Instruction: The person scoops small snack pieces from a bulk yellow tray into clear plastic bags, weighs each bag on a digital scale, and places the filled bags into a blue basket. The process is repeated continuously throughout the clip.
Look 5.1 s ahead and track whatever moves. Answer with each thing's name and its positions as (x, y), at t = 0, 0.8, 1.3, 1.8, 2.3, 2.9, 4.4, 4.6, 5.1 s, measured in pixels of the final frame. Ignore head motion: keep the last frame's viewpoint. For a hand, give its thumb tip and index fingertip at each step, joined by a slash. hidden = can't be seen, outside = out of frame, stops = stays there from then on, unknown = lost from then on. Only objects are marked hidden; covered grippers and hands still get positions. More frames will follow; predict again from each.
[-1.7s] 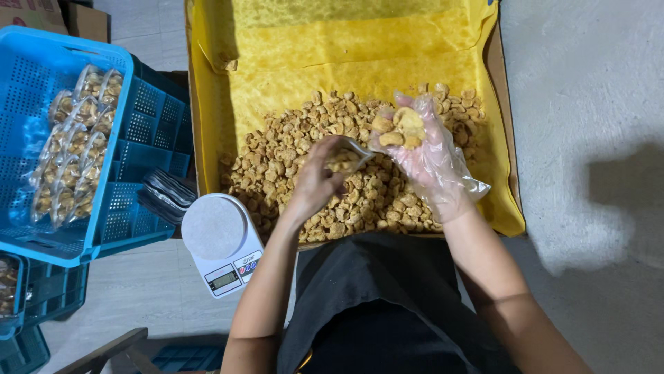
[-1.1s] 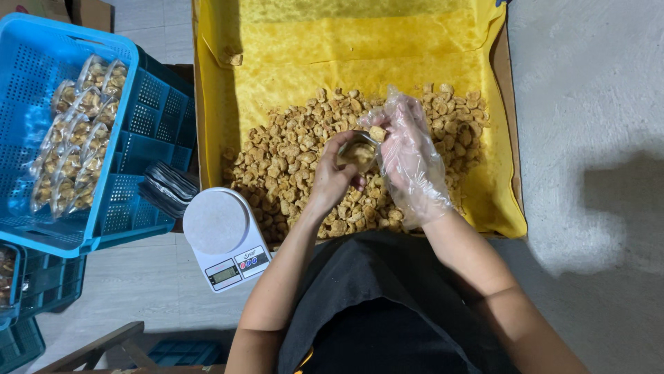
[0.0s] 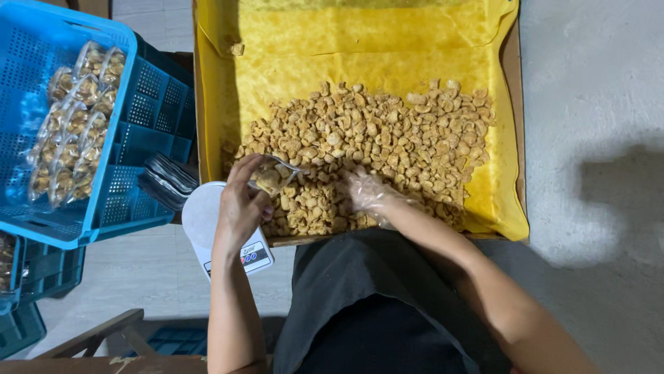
clear plastic stand-up pouch: (274, 176) (308, 155) (323, 151) (319, 160) (308, 162) (317, 160) (310, 172) (308, 175) (299, 164)
handful of golden snack pieces: hidden (365, 148) (329, 135) hidden hidden hidden hidden hidden hidden
left hand: (260, 198)/(261, 158) (297, 179)/(301, 136) (320, 166)/(320, 126) (305, 175)/(311, 137) (303, 175)/(300, 143) (303, 181)/(310, 141) (297, 181)/(300, 145) (295, 195)/(299, 158) (286, 185)/(290, 144)
right hand: (351, 199)/(337, 176) (369, 150)/(364, 131) (323, 154)/(311, 128) (416, 124)/(412, 110) (390, 172)/(381, 144) (393, 174)/(390, 161) (382, 131)/(379, 119) (360, 105)/(357, 90) (346, 133)/(343, 125)

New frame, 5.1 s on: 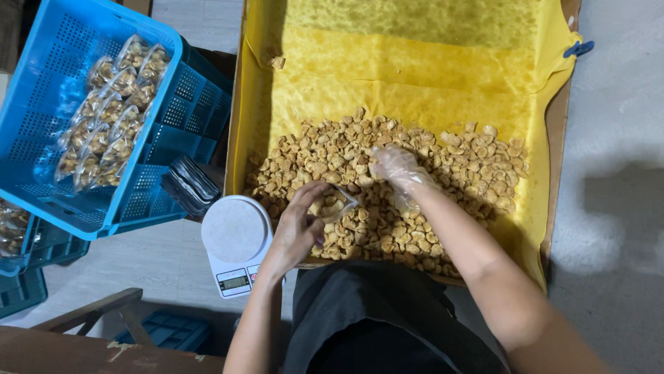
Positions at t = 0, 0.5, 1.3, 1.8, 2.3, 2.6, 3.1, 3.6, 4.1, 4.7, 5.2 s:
clear plastic stand-up pouch: (334, 205) (365, 200) (330, 221) (208, 251) (177, 261) (169, 273) (187, 235) (267, 169) (302, 168) (312, 168) (317, 173)
left hand: (318, 226)/(329, 185) (355, 213)/(365, 178) (310, 230)/(324, 201) (179, 281)/(179, 240) (137, 283)/(134, 265) (146, 296)/(88, 275) (173, 236)/(167, 233) (212, 148)/(212, 145) (255, 169)/(275, 152) (279, 189)/(292, 176) (294, 182)/(284, 186)
right hand: (378, 168)/(375, 157) (388, 204)/(378, 187) (408, 227)/(402, 200) (381, 207)/(379, 191) (365, 210)/(363, 193) (361, 210)/(359, 194) (357, 223)/(356, 207) (327, 214)/(312, 189) (359, 193)/(347, 177) (364, 184)/(354, 170) (372, 178)/(369, 179)

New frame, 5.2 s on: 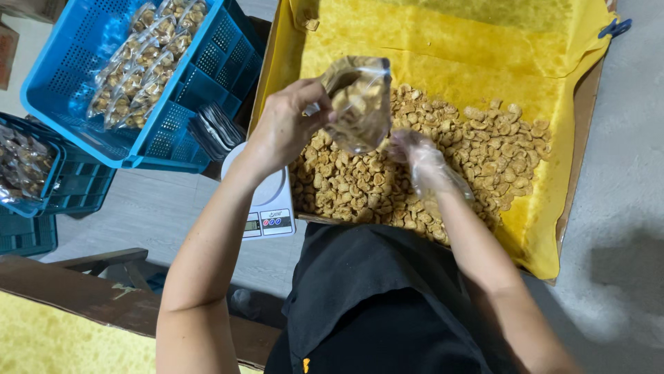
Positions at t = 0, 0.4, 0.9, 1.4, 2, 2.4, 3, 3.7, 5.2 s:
clear plastic stand-up pouch: (357, 104) (329, 143) (332, 149) (333, 148) (335, 156) (334, 158) (347, 165) (357, 162) (369, 185)
left hand: (333, 113)/(323, 117) (316, 149)/(307, 147) (323, 146)/(314, 147) (331, 154)/(329, 123) (336, 139)/(333, 134) (347, 139)/(340, 140) (341, 133)/(335, 135) (345, 113)/(335, 118) (354, 132)/(357, 106)
right hand: (397, 143)/(393, 147) (375, 167)/(374, 167) (353, 125)/(339, 123) (357, 127)/(347, 118) (357, 144)/(343, 138) (353, 144)/(343, 139) (361, 137)/(360, 114) (412, 97)/(387, 80) (401, 125)/(395, 122)

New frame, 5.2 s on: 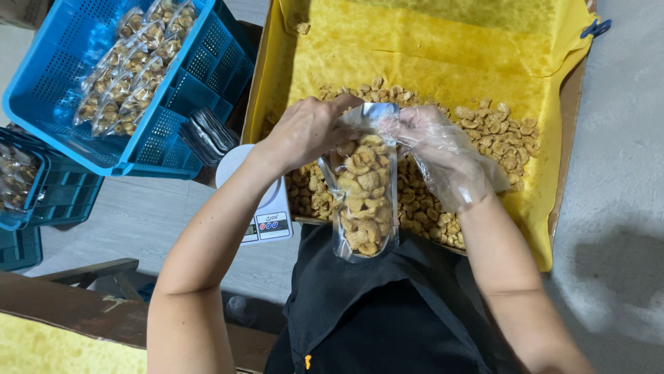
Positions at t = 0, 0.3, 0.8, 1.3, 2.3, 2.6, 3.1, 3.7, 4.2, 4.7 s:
clear plastic stand-up pouch: (364, 185) (355, 191) (363, 185) (339, 203) outside (149, 1) outside stops
clear plastic stand-up pouch: hidden hidden hidden hidden hidden hidden hidden hidden (163, 136) (382, 145)
left hand: (349, 133)/(351, 106) (373, 130)/(363, 128) (331, 139)/(324, 132) (319, 157)/(324, 156) outside (139, 8)/outside (136, 48)/(138, 58) (217, 158)/(218, 157) (180, 144)/(183, 143) (390, 172)/(379, 173)
right hand: (395, 125)/(389, 122) (375, 134)/(370, 137) (430, 110)/(425, 110) (346, 150)/(335, 142) (327, 128)/(337, 131) (343, 138)/(352, 144) (339, 140)/(344, 142) (329, 159)/(325, 149) (386, 142)/(380, 138) (412, 163)/(395, 165)

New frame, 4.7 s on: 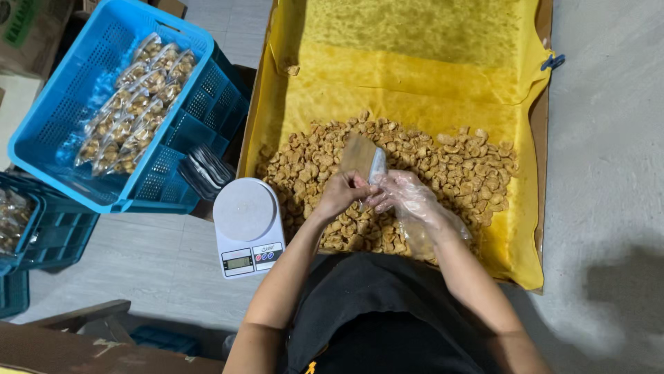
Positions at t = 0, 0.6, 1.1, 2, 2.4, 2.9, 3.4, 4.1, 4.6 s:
clear plastic stand-up pouch: (363, 164) (376, 151) (389, 174) (368, 167) (370, 163) (366, 156) (392, 162) (415, 122) (339, 144)
left hand: (373, 188)/(363, 189) (373, 187)/(383, 182) (377, 191)/(383, 166) (318, 160)/(314, 154) (321, 151)/(319, 157) (322, 148)/(316, 137) (321, 149)/(326, 159) (381, 127)/(413, 116) (316, 161)/(333, 126)
right hand: (390, 179)/(375, 181) (383, 186)/(383, 183) (385, 173)/(384, 160) (424, 170)/(410, 160) (432, 180)/(413, 163) (404, 175)/(397, 177) (468, 166)/(453, 154) (427, 128)/(418, 121) (488, 138)/(511, 126)

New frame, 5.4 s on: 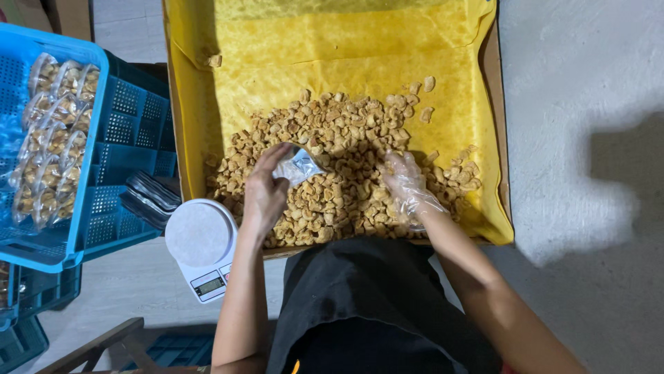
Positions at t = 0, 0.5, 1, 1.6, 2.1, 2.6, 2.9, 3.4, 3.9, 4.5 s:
clear plastic stand-up pouch: (298, 166) (320, 184) (335, 177) (313, 175) (286, 180) (310, 176) (331, 175) (332, 190) (300, 193) (295, 184)
handful of golden snack pieces: hidden (381, 183) (339, 167) hidden hidden hidden hidden hidden hidden hidden
handful of golden snack pieces: hidden hidden hidden hidden hidden (372, 179) (333, 171) hidden hidden hidden
left hand: (276, 185)/(290, 151) (310, 198)/(314, 168) (344, 189)/(322, 152) (306, 195)/(300, 151) (275, 203)/(265, 159) (304, 201)/(298, 152) (335, 192)/(331, 149) (315, 200)/(322, 163) (285, 212)/(291, 175) (291, 203)/(289, 165)
right hand: (381, 174)/(387, 154) (369, 163)/(371, 150) (352, 163)/(351, 140) (379, 136)/(378, 119) (367, 202)/(365, 178) (365, 175)/(360, 162) (334, 176)/(323, 158) (398, 101)/(392, 78) (416, 81)/(431, 64) (360, 119)/(363, 108)

